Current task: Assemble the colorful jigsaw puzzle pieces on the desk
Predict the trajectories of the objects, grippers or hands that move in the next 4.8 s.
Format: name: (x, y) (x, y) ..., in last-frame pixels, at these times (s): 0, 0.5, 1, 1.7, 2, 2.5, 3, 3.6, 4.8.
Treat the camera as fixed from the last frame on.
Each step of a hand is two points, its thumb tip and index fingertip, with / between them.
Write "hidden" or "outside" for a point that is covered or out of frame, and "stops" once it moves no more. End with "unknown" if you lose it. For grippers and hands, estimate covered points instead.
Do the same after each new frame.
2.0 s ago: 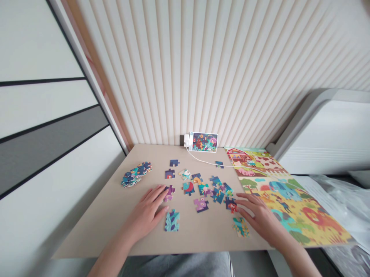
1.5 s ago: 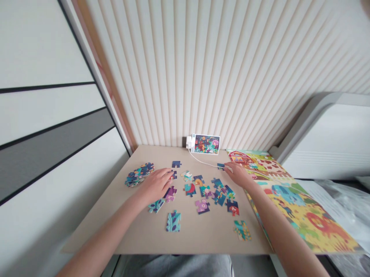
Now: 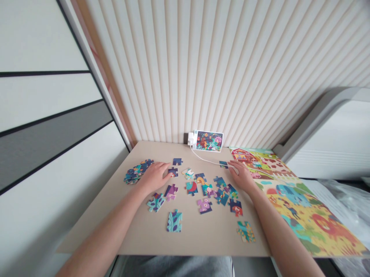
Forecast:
dark blue puzzle piece with orange creature: (236, 207) (236, 207) (236, 207) (236, 207) (236, 207) (236, 207) (236, 207) (236, 205) (177, 174)
right hand: (231, 168)/(227, 163) (229, 169)/(225, 165) (228, 170)/(224, 166) (227, 171)/(224, 167) (227, 171)/(224, 167) (227, 171)/(223, 167) (230, 189)/(230, 189) (239, 209)/(231, 199) (179, 180)/(183, 176)

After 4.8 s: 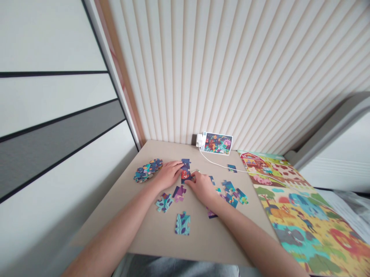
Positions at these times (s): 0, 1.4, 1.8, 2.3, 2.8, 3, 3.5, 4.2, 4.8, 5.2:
right hand: (187, 181)/(191, 177) (207, 184)/(204, 175) (218, 175)/(214, 171) (209, 192)/(206, 181) (209, 192)/(207, 181) (210, 189)/(207, 180) (209, 187)/(204, 178) (231, 164)/(226, 164) (239, 160)/(230, 164) (234, 161)/(227, 166)

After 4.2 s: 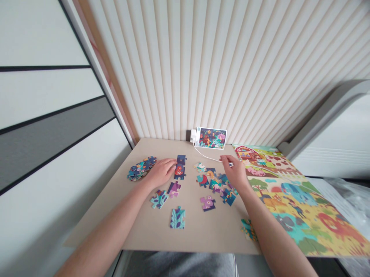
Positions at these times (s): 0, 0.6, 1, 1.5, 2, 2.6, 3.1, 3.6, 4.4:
right hand: (224, 157)/(220, 158) (231, 153)/(224, 158) (227, 154)/(221, 160) (225, 156)/(219, 162) stops

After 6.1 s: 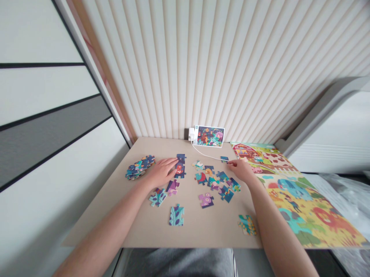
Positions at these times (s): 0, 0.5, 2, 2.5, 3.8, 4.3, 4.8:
left hand: (176, 170)/(180, 161) (176, 170)/(179, 161) (178, 171)/(180, 162) (178, 171)/(180, 162) (172, 173)/(169, 177) (175, 179)/(168, 183) (177, 182)/(167, 184)
right hand: (230, 166)/(228, 164) (229, 166)/(227, 165) (223, 166)/(222, 165) (226, 176)/(226, 174) (225, 176)/(225, 171) (224, 174)/(224, 170) (212, 171)/(211, 171)

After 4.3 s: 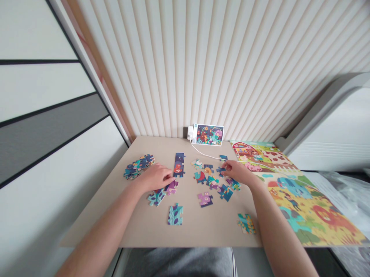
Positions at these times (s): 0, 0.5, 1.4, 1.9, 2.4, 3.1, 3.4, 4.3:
red and teal puzzle piece: (200, 177) (200, 177) (200, 178) (200, 175) (194, 177) (187, 177) stops
left hand: (174, 178)/(167, 182) (176, 181)/(165, 183) (177, 183)/(168, 181) (172, 183)/(166, 183) (178, 178)/(177, 176) (183, 188)/(188, 168) (184, 185)/(189, 169) (182, 177)/(188, 171)
right hand: (223, 173)/(224, 169) (211, 170)/(210, 170) (202, 176)/(200, 170) (204, 173)/(198, 170) (199, 176)/(201, 179) (192, 183)/(195, 185) (190, 186)/(193, 188) (192, 184)/(196, 187)

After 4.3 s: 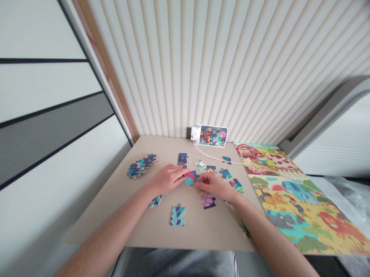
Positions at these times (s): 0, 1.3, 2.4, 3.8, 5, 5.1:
red and teal puzzle piece: (191, 178) (220, 163) (241, 163) (227, 171) stops
left hand: (185, 178)/(191, 171) (167, 159)/(171, 156) (167, 208)/(172, 198) (152, 167)/(151, 156) (155, 169)/(159, 161) (160, 173)/(165, 167)
right hand: (195, 185)/(199, 188) (224, 158)/(226, 166) (245, 162)/(247, 170) (232, 165)/(235, 171) (233, 162)/(234, 168) (232, 161)/(233, 168)

